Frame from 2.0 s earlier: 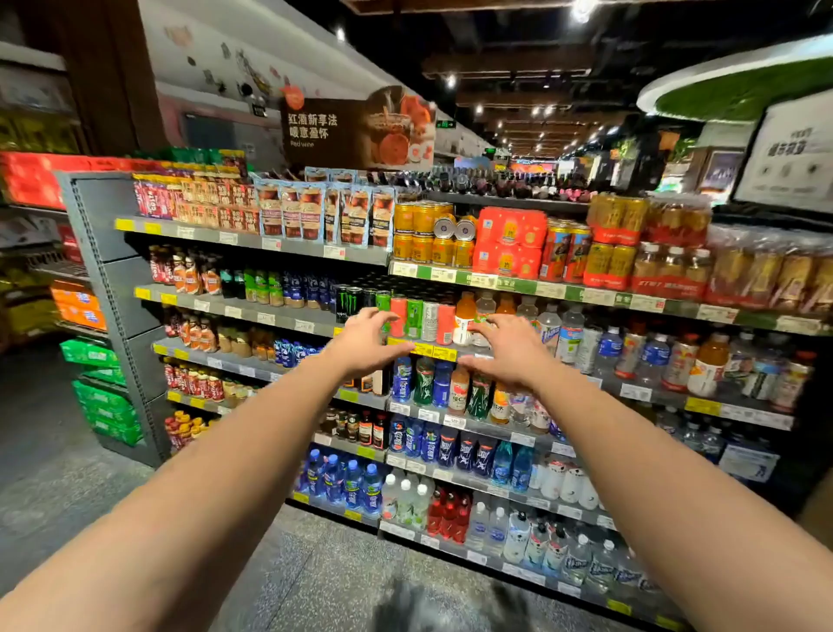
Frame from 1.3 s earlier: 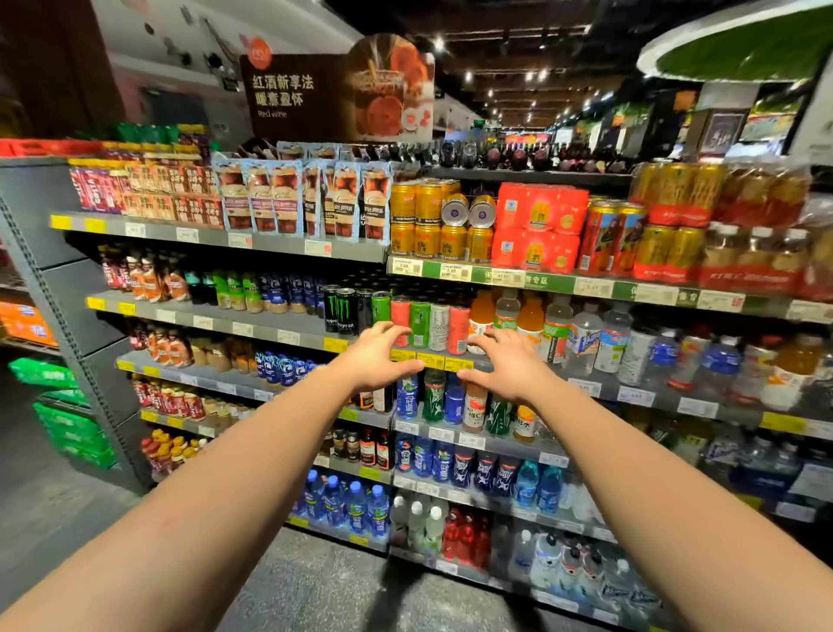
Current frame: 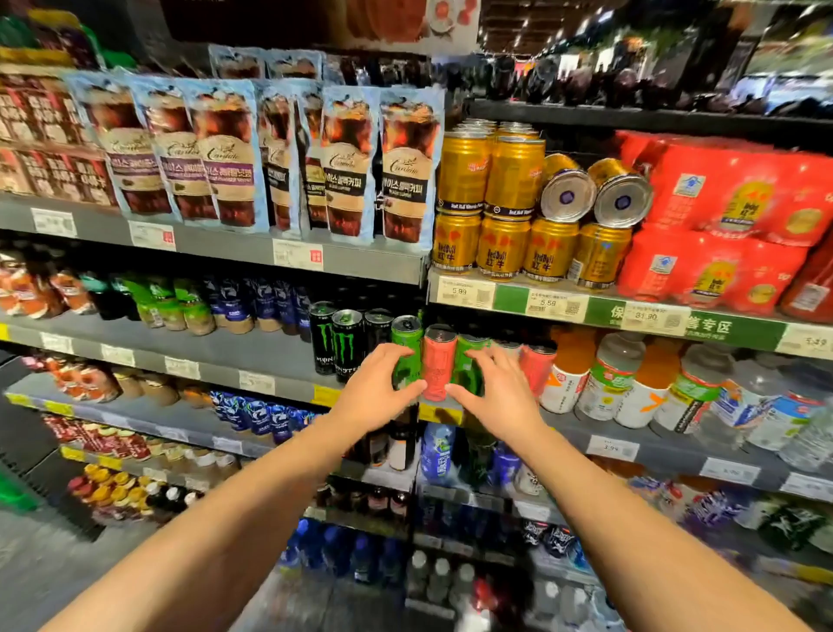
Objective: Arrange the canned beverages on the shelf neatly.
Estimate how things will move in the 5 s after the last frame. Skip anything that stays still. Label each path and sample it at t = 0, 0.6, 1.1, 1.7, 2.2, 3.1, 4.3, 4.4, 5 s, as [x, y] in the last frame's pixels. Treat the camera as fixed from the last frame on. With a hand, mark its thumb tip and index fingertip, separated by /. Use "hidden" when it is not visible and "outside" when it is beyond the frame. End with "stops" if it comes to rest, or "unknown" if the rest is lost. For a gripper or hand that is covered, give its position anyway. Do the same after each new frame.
pink Monster can: [439, 362] [440, 358] [436, 368] [405, 362] [386, 372] [437, 377] [472, 359] stops
green Monster can: [467, 364] [463, 365] [474, 370] [466, 364] [438, 353] stops
white Monster can: [508, 353] [508, 353] [508, 353] [508, 353] [508, 353] [497, 370] [564, 394] [570, 392] [586, 402]
left hand: [424, 381]/[410, 349] [440, 367]/[438, 335] [448, 381]/[430, 344] [411, 358]/[391, 341] [388, 371]/[369, 354] [446, 374]/[425, 357] [497, 359]/[465, 349] [498, 358]/[468, 347] [495, 353]/[460, 346]
right hand: [444, 385]/[468, 353] [463, 360]/[477, 335] [453, 373]/[478, 349] [447, 363]/[472, 343] [422, 345]/[461, 332] [487, 363]/[507, 344] [557, 393]/[594, 375] [565, 391]/[600, 375] [586, 399]/[615, 380]

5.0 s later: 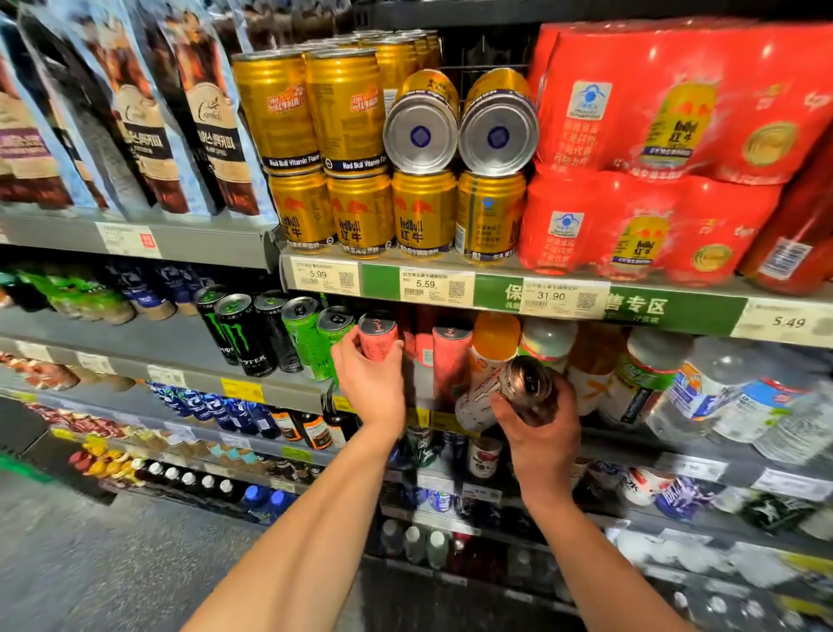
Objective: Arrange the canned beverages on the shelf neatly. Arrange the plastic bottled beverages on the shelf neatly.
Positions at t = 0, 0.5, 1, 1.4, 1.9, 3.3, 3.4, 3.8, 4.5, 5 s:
white Monster can: [504, 394] [519, 402] [520, 401] [490, 373] [460, 352] [450, 359] stops
pink Monster can: [452, 361] [452, 361] [443, 353] [418, 349] [411, 350] stops
clear bottle with green label: [544, 347] [544, 347] [544, 347] [544, 347] [544, 347] [544, 347] [544, 347] [538, 356] [539, 358] [516, 374]
left hand: [398, 339]/[358, 331] [436, 356]/[407, 343] [466, 360]/[426, 339] [443, 359]/[399, 343] [435, 368]/[399, 338] [462, 387]/[440, 382] [496, 388]/[471, 378] [577, 379]/[530, 354] [573, 376]/[522, 353] [546, 395]/[504, 370]
right hand: [490, 397]/[527, 372] [509, 408]/[548, 380] [509, 408]/[548, 376] [470, 374]/[512, 346] [434, 360]/[472, 334] [516, 378]/[550, 378] [538, 382]/[574, 376] [598, 391]/[620, 380] [594, 386]/[633, 351] [568, 374]/[618, 349]

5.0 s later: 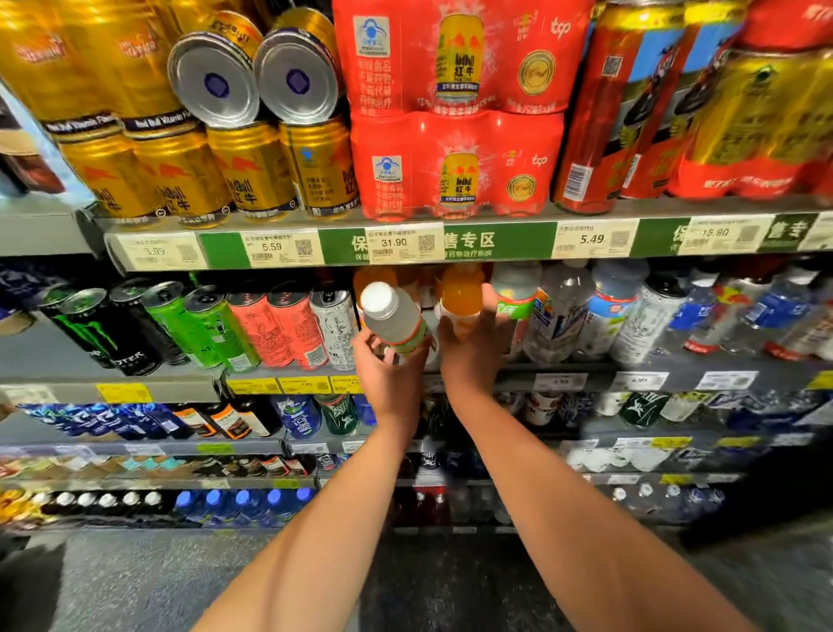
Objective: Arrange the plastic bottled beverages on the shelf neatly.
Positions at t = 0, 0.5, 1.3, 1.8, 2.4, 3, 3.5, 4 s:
clear bottle with green label: [398, 326] [350, 344] [328, 352] [376, 350] [400, 349] [472, 330] [486, 309] [512, 304]
orange drink bottle: [461, 302] [456, 304] [419, 313] stops
clear bottle with green label: [514, 306] [514, 306] [514, 306] [508, 306] [508, 305] [576, 341] [614, 351] [593, 357]
left hand: [426, 341]/[383, 323] [373, 370]/[339, 353] [350, 368]/[314, 348] [401, 372]/[359, 351] [426, 372]/[383, 348] [486, 352]/[460, 337] [506, 316]/[463, 303] [531, 324]/[499, 302]
right hand: [444, 318]/[485, 288] [430, 313]/[479, 308] [431, 319]/[461, 314] [475, 316]/[521, 310] [480, 316]/[531, 298] [533, 349]/[600, 328] [575, 368]/[632, 347] [553, 371]/[612, 349]

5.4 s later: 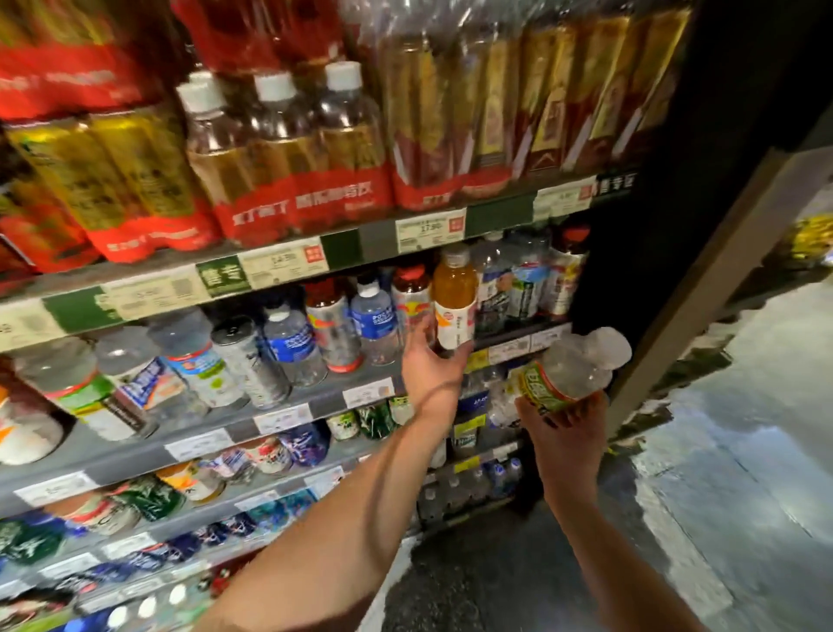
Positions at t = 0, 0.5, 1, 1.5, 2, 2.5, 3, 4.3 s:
clear bottle with green label: [557, 378] [595, 384] [583, 393] [571, 390] [518, 386] [273, 424] [143, 465] [237, 445]
orange drink bottle: [454, 300] [463, 292] [467, 277] [471, 304] [397, 351] [85, 457] outside [24, 406]
left hand: [473, 342]/[437, 319] [487, 315]/[441, 306] [484, 291]/[438, 264] [493, 319]/[451, 286] [416, 350]/[365, 329] [111, 449]/[62, 450] outside [152, 408]/[118, 390]
right hand: [516, 403]/[563, 375] [556, 405]/[612, 377] [547, 412]/[598, 382] [535, 410]/[580, 383] [481, 413]/[526, 375] [232, 480]/[281, 420] [87, 516]/[172, 451] [200, 483]/[248, 440]

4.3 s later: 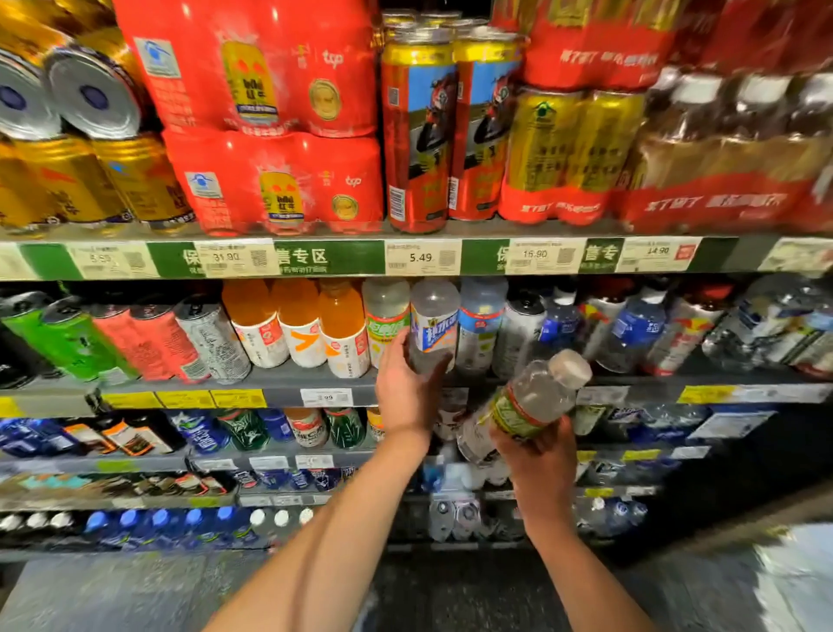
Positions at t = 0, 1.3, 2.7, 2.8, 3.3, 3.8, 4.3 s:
clear bottle with green label: [523, 408] [594, 392] [583, 400] [583, 400] [511, 351] [441, 324] [436, 320]
clear bottle with blue and orange label: [433, 326] [436, 320] [441, 332] [436, 340] [384, 366] [338, 370] [343, 375]
left hand: [450, 354]/[417, 329] [460, 340]/[407, 326] [468, 340]/[426, 342] [464, 344]/[428, 348] [408, 370]/[368, 363] [365, 379]/[325, 369] [361, 394]/[331, 365]
right hand: [489, 432]/[527, 406] [570, 422]/[603, 386] [561, 431]/[593, 391] [560, 432]/[590, 391] [486, 384]/[510, 344] [415, 350]/[447, 328] [407, 344]/[450, 329]

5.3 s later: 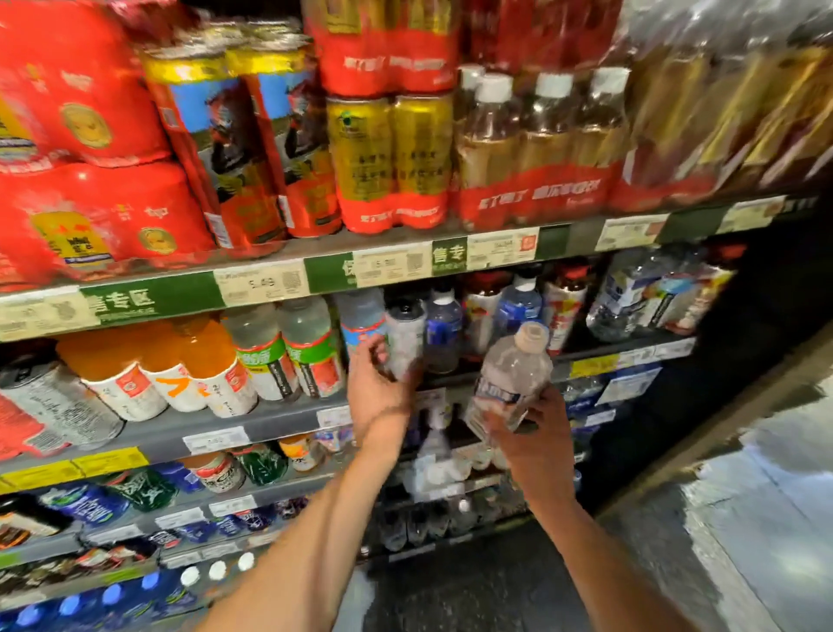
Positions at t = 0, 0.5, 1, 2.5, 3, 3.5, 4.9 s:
clear bottle with blue and orange label: [509, 381] [637, 313] [614, 293] [608, 298] [608, 298] hidden hidden
white Monster can: [405, 335] [406, 332] [407, 332] [400, 357] [297, 400] [74, 462] [118, 421]
left hand: [418, 358]/[386, 338] [436, 342]/[389, 346] [437, 339]/[397, 343] [429, 359]/[385, 367] [329, 408]/[281, 413] [106, 463]/[49, 473] [135, 443]/[102, 405]
right hand: [478, 416]/[515, 385] [609, 334]/[632, 340] [586, 315]/[625, 302] [476, 359]/[489, 340] [363, 401]/[374, 381] [132, 466]/[155, 438] [300, 366]/[340, 353]

